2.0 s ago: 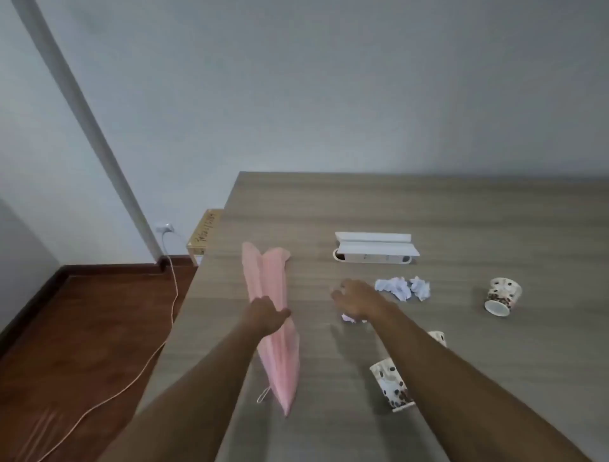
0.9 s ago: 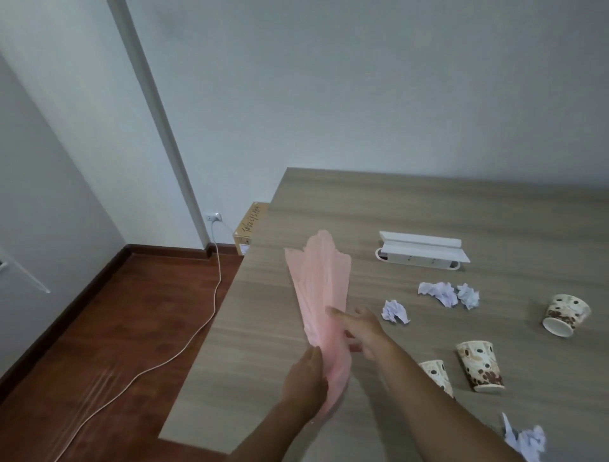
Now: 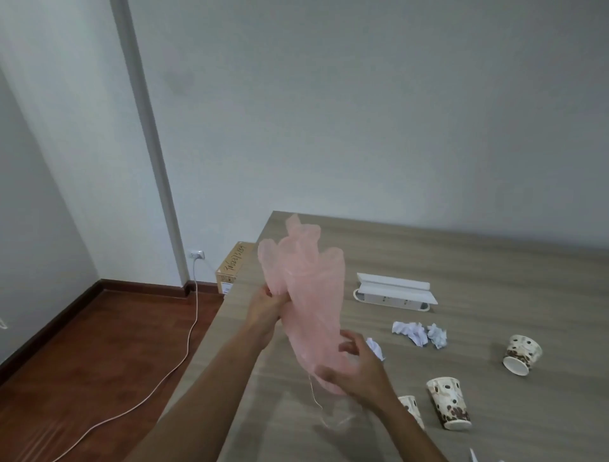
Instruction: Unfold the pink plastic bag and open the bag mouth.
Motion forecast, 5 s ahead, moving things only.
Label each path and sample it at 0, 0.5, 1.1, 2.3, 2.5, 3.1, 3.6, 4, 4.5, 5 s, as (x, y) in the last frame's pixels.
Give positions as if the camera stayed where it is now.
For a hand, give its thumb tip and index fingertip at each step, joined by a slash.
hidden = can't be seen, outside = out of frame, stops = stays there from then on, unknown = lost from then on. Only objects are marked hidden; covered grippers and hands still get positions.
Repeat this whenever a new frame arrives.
pink plastic bag: (310, 300) (318, 315) (322, 381) (317, 398) (316, 386) (299, 362) (308, 375) (311, 373) (325, 372) (325, 392)
left hand: (303, 292)/(294, 283) (307, 321)/(295, 294) (280, 300)/(279, 304) (323, 312)/(321, 331) (303, 292)/(306, 300) (251, 289)/(256, 286) (316, 293)/(311, 307) (274, 266)/(275, 272) (251, 293)/(252, 290) (299, 285)/(300, 294)
right hand: (316, 369)/(337, 336) (349, 303)/(349, 297) (346, 306)/(343, 302) (341, 319)/(331, 321) (349, 346)/(343, 341) (370, 340)/(350, 326) (342, 326)/(340, 330) (371, 378)/(376, 375) (387, 349)/(375, 335) (357, 331)/(363, 337)

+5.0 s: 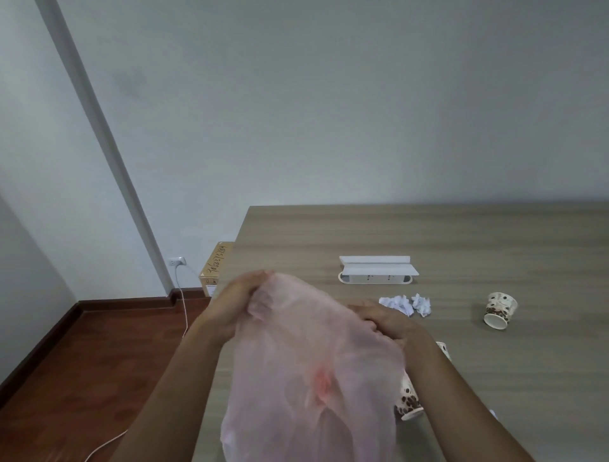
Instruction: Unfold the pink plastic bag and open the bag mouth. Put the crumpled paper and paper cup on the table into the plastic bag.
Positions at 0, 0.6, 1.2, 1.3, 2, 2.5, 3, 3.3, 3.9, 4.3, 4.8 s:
pink plastic bag: (312, 376) (291, 368) (301, 365) (302, 356) (283, 343) (296, 368) (284, 371) (287, 371) (310, 385) (319, 388) (327, 390)
left hand: (276, 276)/(278, 285) (234, 272)/(245, 274) (239, 305)/(235, 313) (232, 299)/(235, 313) (226, 363)/(221, 340) (272, 309)/(256, 300) (234, 406)/(214, 372) (276, 394)/(272, 344) (296, 312)/(295, 276) (265, 288)/(262, 290) (258, 335)/(254, 334)
right hand: (337, 312)/(344, 318) (340, 288)/(325, 297) (356, 302)/(356, 307) (374, 270)/(371, 276) (349, 354)/(347, 334) (330, 423)/(317, 409) (335, 394)/(341, 360) (329, 400)/(315, 361) (322, 431)/(303, 407) (347, 315)/(343, 314) (358, 330)/(357, 322)

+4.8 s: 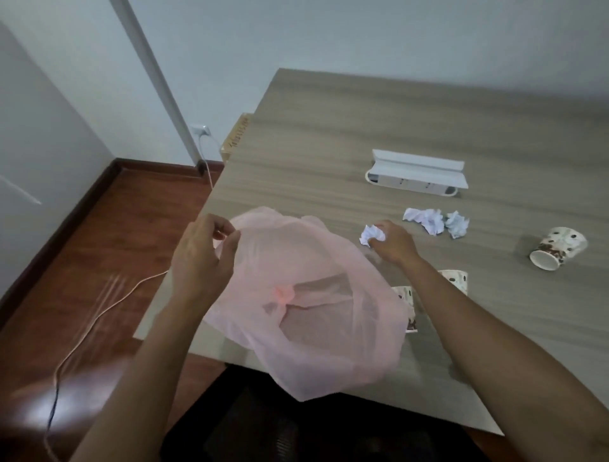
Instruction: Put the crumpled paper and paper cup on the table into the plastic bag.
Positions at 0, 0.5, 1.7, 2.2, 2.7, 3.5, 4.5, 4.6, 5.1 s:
pink plastic bag: (304, 305) (325, 314) (296, 261) (295, 307) (297, 265) (333, 275) (323, 281) (325, 282) (345, 290)
small crumpled white paper: (372, 234) (364, 253) (319, 270) (317, 265) stops
patterned paper cup: (405, 309) (405, 309) (405, 309) (405, 309) (405, 309) hidden (412, 282) (418, 274) (381, 288)
left hand: (234, 233)/(229, 231) (287, 236)/(292, 224) (161, 205)/(177, 215) (285, 263)/(292, 263) (241, 293)/(260, 262) (333, 234)/(334, 186) (293, 206)/(293, 200) (296, 203)/(297, 199) (329, 216)/(329, 213)
right hand: (368, 241)/(370, 232) (366, 256)/(367, 252) (345, 282)/(335, 280) (294, 311)/(277, 297) (359, 284)/(355, 252) (339, 292)/(332, 253) (403, 277)/(430, 269) (411, 263)/(431, 265) (342, 270)/(344, 260)

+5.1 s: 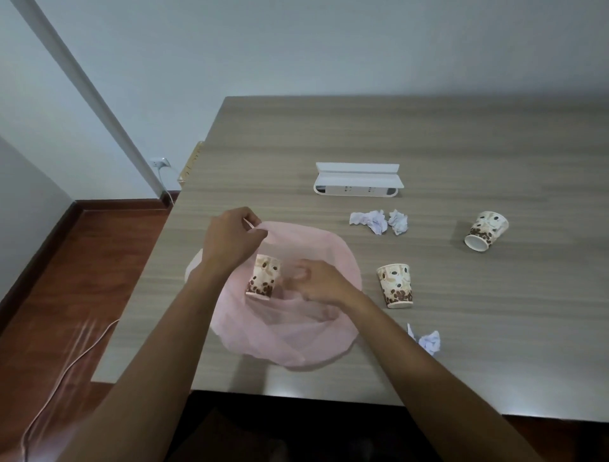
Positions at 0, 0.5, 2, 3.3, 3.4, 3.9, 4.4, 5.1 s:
pink plastic bag: (284, 297) (316, 295) (335, 277) (336, 287) (339, 288) (350, 286) (348, 285) (332, 295)
patterned paper cup: (396, 285) (398, 284) (315, 255) stops
long crumpled white paper: (369, 220) (369, 220) (368, 216) (324, 281) (312, 270) hidden hidden (363, 280)
small crumpled white paper: (398, 222) (398, 222) (398, 222) (398, 222) (398, 222) (395, 221) (394, 253) hidden
left hand: (260, 232)/(260, 228) (309, 230)/(309, 226) (313, 209)/(312, 206) (306, 223)/(307, 217) (311, 221)/(311, 217) (339, 219)/(341, 215) (337, 221)/(339, 219) (307, 223)/(307, 222)
right hand: (278, 279)/(284, 270) (393, 285)/(416, 269) (371, 221)/(370, 210) (324, 279)/(341, 281) (310, 276)/(312, 269) (396, 223)/(397, 209) (396, 258)/(397, 256) (350, 273)/(350, 269)

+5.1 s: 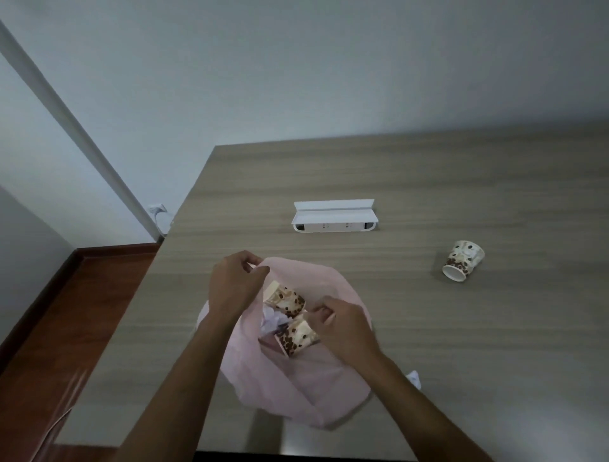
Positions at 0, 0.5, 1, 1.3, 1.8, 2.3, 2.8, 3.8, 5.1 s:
pink plastic bag: (290, 339) (292, 326) (339, 323) (352, 333) (355, 325) (360, 320) (366, 320) (388, 309) (347, 284)
large crumpled white paper: (413, 380) (413, 380) (413, 380) (413, 380) (413, 380) (423, 418) (464, 294) hidden hidden
patterned paper cup: (463, 260) (463, 260) (463, 260) (463, 260) (463, 260) (463, 260) (463, 260) (463, 256) (366, 316)
left hand: (264, 266)/(264, 264) (230, 271)/(231, 269) (270, 308)/(268, 301) (276, 316)/(276, 311) (290, 308)/(290, 303) (305, 299)/(305, 292) (325, 295)/(327, 288) (385, 259)/(385, 254) (268, 250)/(267, 252)
right hand: (307, 315)/(310, 310) (371, 290)/(371, 298) (400, 261)/(398, 265) (430, 332)/(425, 331) (402, 389)/(404, 378) (424, 436)/(424, 411) (445, 296)/(464, 289) (449, 268)/(453, 255) (435, 232)/(436, 241)

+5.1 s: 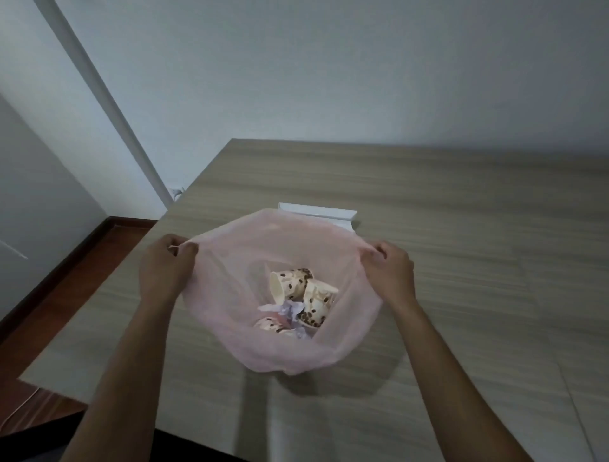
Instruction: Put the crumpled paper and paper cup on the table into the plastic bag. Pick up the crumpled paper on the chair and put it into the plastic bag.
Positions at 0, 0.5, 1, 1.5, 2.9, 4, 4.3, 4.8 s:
pink plastic bag: (283, 291) (286, 295) (304, 306) (310, 298) (310, 298) (310, 298) (317, 289) (223, 301)
black office chair: (86, 444) (86, 444) (86, 444) (86, 444) outside outside stops
left hand: (191, 244)/(193, 245) (172, 270)/(178, 270) (206, 302)/(189, 288) (125, 416)/(130, 378) outside (204, 389)/(183, 371) (260, 275)/(210, 269) (92, 314)/(95, 306)
right hand: (369, 254)/(366, 264) (370, 246)/(364, 241) (351, 293)/(388, 261) (231, 424)/(259, 388) unknown

